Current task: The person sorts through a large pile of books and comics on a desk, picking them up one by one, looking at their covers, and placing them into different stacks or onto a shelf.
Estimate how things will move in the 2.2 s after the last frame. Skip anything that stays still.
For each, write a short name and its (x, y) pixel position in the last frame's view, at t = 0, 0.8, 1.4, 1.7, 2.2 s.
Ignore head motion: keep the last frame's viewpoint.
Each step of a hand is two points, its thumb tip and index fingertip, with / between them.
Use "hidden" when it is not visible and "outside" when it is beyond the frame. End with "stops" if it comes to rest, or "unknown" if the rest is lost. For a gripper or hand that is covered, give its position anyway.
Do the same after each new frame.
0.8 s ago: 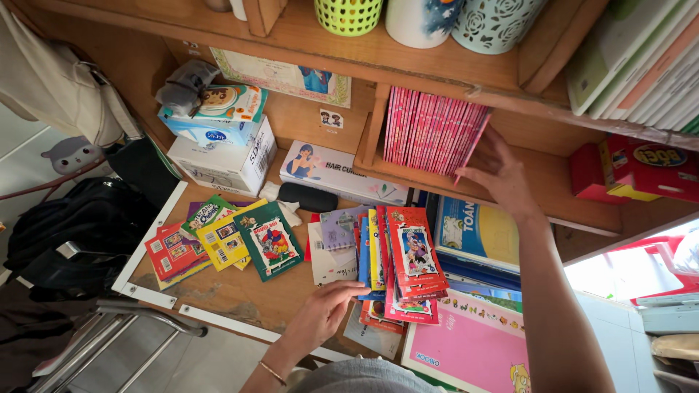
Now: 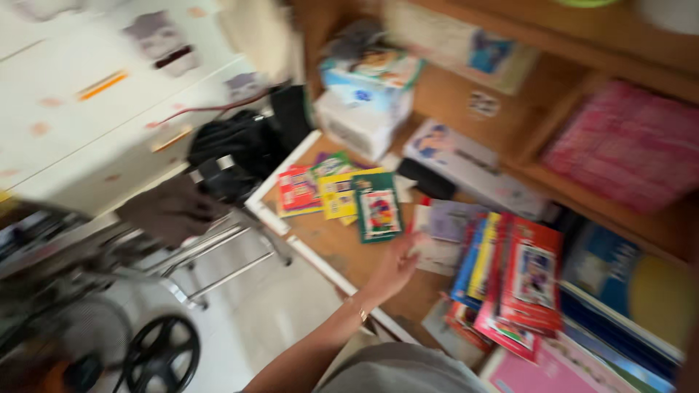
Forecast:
bunch of green and yellow comic books: (360, 200) (369, 199) (368, 200) (372, 210) (419, 204)
left hand: (412, 254)/(416, 239) (360, 202)/(351, 196) (369, 227)/(363, 216) (370, 229)/(367, 222) (400, 234)/(395, 215)
right hand: (539, 238)/(575, 210) (472, 284)/(491, 252) (471, 283)/(490, 251) (473, 284)/(492, 252) (492, 281)/(501, 258)

